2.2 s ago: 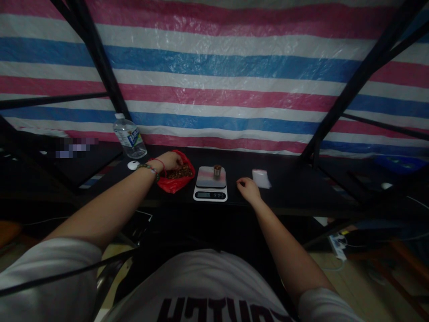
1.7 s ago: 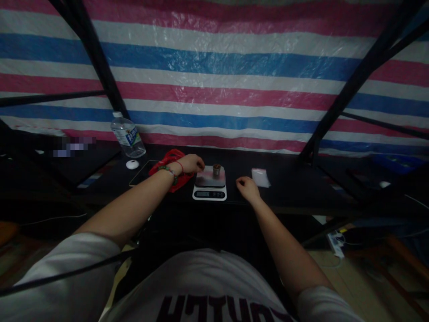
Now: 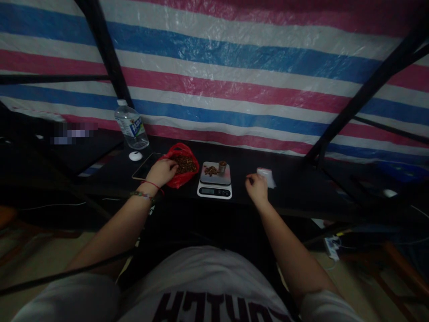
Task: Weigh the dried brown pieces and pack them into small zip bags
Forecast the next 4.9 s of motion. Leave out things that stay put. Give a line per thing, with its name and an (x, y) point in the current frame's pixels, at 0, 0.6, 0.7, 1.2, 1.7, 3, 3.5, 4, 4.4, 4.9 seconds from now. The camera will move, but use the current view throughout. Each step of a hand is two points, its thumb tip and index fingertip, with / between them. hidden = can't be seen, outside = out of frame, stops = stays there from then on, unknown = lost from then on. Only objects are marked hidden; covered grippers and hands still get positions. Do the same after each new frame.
small clear zip bag: (266, 177) (263, 175) (263, 174) (232, 168) (211, 178) (212, 187) (206, 192) (207, 192) (206, 189) (203, 183)
left hand: (179, 167)/(179, 167) (187, 168)/(186, 172) (188, 169)/(187, 172) (197, 171)/(200, 166) (204, 180)/(203, 183) (212, 192)/(211, 197) (213, 203)/(214, 184) (215, 203)/(214, 186) (213, 201)/(212, 182) (211, 190)/(207, 175)
right hand: (248, 179)/(246, 177) (263, 180)/(263, 182) (264, 180)/(262, 182) (241, 167)/(239, 167) (219, 176)/(219, 177) (216, 190)/(209, 191) (211, 195)/(207, 191) (208, 197)/(207, 198) (212, 187)/(210, 187) (220, 169)/(222, 163)

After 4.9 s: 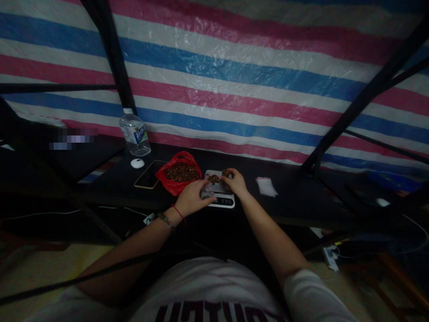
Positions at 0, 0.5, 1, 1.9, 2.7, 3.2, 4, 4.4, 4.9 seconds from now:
small clear plastic cup: (226, 176) (225, 183) (220, 188) (237, 179) (242, 183) stops
small clear zip bag: (208, 191) (208, 191) (208, 193) (203, 187) (197, 183) (196, 184) (201, 186) (205, 184) (204, 184)
handful of dried brown pieces: (214, 179) (214, 179) (214, 179) (214, 179) (207, 178) (213, 180) (215, 180) (204, 177) hidden
left hand: (215, 199)/(210, 183) (215, 198)/(210, 183) (217, 201)/(213, 186) (211, 191)/(207, 181) (203, 186)/(201, 180) (202, 186)/(201, 181) (208, 190)/(204, 180) (210, 187)/(205, 178) (211, 185)/(205, 177)
right hand: (222, 177)/(225, 172) (217, 191)/(221, 179) (218, 196)/(217, 187) (235, 186)/(233, 171) (204, 179)/(203, 175) (214, 183)/(211, 181) (217, 178)/(213, 178) (207, 179)/(202, 177) (204, 179)/(199, 177)

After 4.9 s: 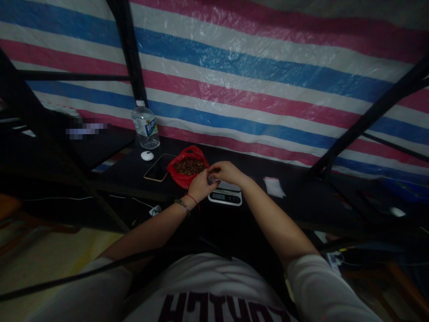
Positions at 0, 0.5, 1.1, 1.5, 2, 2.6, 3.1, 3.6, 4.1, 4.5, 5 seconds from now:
right hand: (213, 175)/(207, 173) (212, 176)/(208, 173) (212, 177)/(207, 176) (225, 172)/(222, 171) (231, 192)/(240, 180) (239, 196)/(235, 189) (235, 203)/(238, 194) (235, 207)/(234, 193) (247, 195)/(247, 189) (230, 174)/(227, 172) (223, 181)/(220, 179)

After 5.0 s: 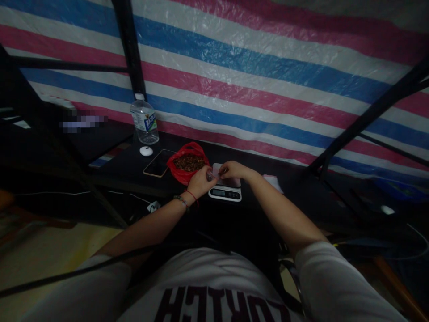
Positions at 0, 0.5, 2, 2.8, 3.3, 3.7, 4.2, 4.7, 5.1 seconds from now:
white digital kitchen scale: (225, 185) (225, 185) (233, 180) (201, 157) (179, 142) (185, 141) (211, 145) (228, 187) (234, 182)
left hand: (217, 179)/(213, 172) (217, 179)/(213, 172) (221, 177)/(219, 178) unknown
right hand: (222, 177)/(219, 176) (224, 177)/(220, 174) (237, 185)/(236, 183) (218, 164)/(219, 160) (211, 165)/(209, 163) (217, 165)/(214, 164) (232, 168)/(229, 167) (236, 163)/(235, 163) (238, 162)/(235, 160)

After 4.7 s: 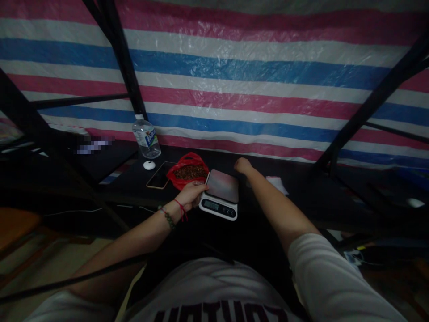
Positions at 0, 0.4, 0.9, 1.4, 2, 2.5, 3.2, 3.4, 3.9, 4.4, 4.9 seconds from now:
white digital kitchen scale: (221, 194) (229, 188) stops
small clear zip bag: hidden hidden (212, 180) (206, 184) (224, 190) (226, 197) (224, 196) (225, 198) stops
handful of dried brown pieces: hidden hidden hidden hidden (223, 194) (226, 202) (224, 199) (225, 201) stops
left hand: (211, 187)/(207, 189) (220, 185)/(216, 187) (220, 183)/(212, 176) (215, 189)/(207, 175) (225, 200)/(224, 196) (225, 198)/(225, 195) (218, 189)/(217, 189) (221, 192)/(220, 191) (223, 197)/(223, 196) (222, 196)/(222, 195) (221, 192)/(221, 191)
right hand: (236, 167)/(236, 167) (237, 166)/(234, 164) (217, 173)/(214, 171) (209, 187)/(207, 187) (232, 185)/(231, 178) (233, 187)/(233, 188) (231, 190)/(231, 190) (229, 192)/(229, 191) (226, 196)/(224, 196) (226, 196)/(226, 199) (224, 201)/(221, 194)

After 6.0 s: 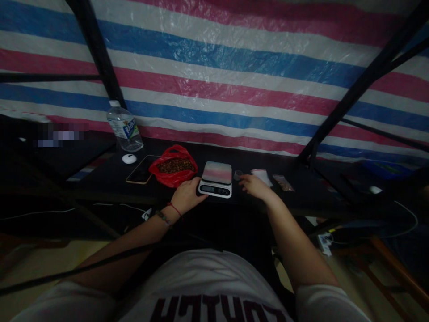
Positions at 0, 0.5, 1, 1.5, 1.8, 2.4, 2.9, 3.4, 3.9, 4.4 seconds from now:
small clear plastic cup: (238, 175) (238, 175) (238, 172) (190, 166) (183, 168) (174, 167) (175, 166) stops
left hand: (206, 195)/(204, 183) (200, 185)/(198, 180) (178, 167)/(178, 167) (183, 176)/(183, 176) (156, 164)/(151, 159) (163, 165)/(163, 158) (169, 168)/(167, 159) (163, 167)/(160, 158) (173, 169)/(172, 162) (176, 168)/(177, 167)
right hand: (244, 183)/(237, 180) (243, 175)/(240, 168) (236, 173)/(237, 167) (193, 170)/(190, 166) (188, 172)/(185, 169) (178, 174)/(174, 173) (177, 174)/(173, 168) (177, 170)/(177, 164) (179, 170)/(178, 164) (177, 173)/(175, 166)

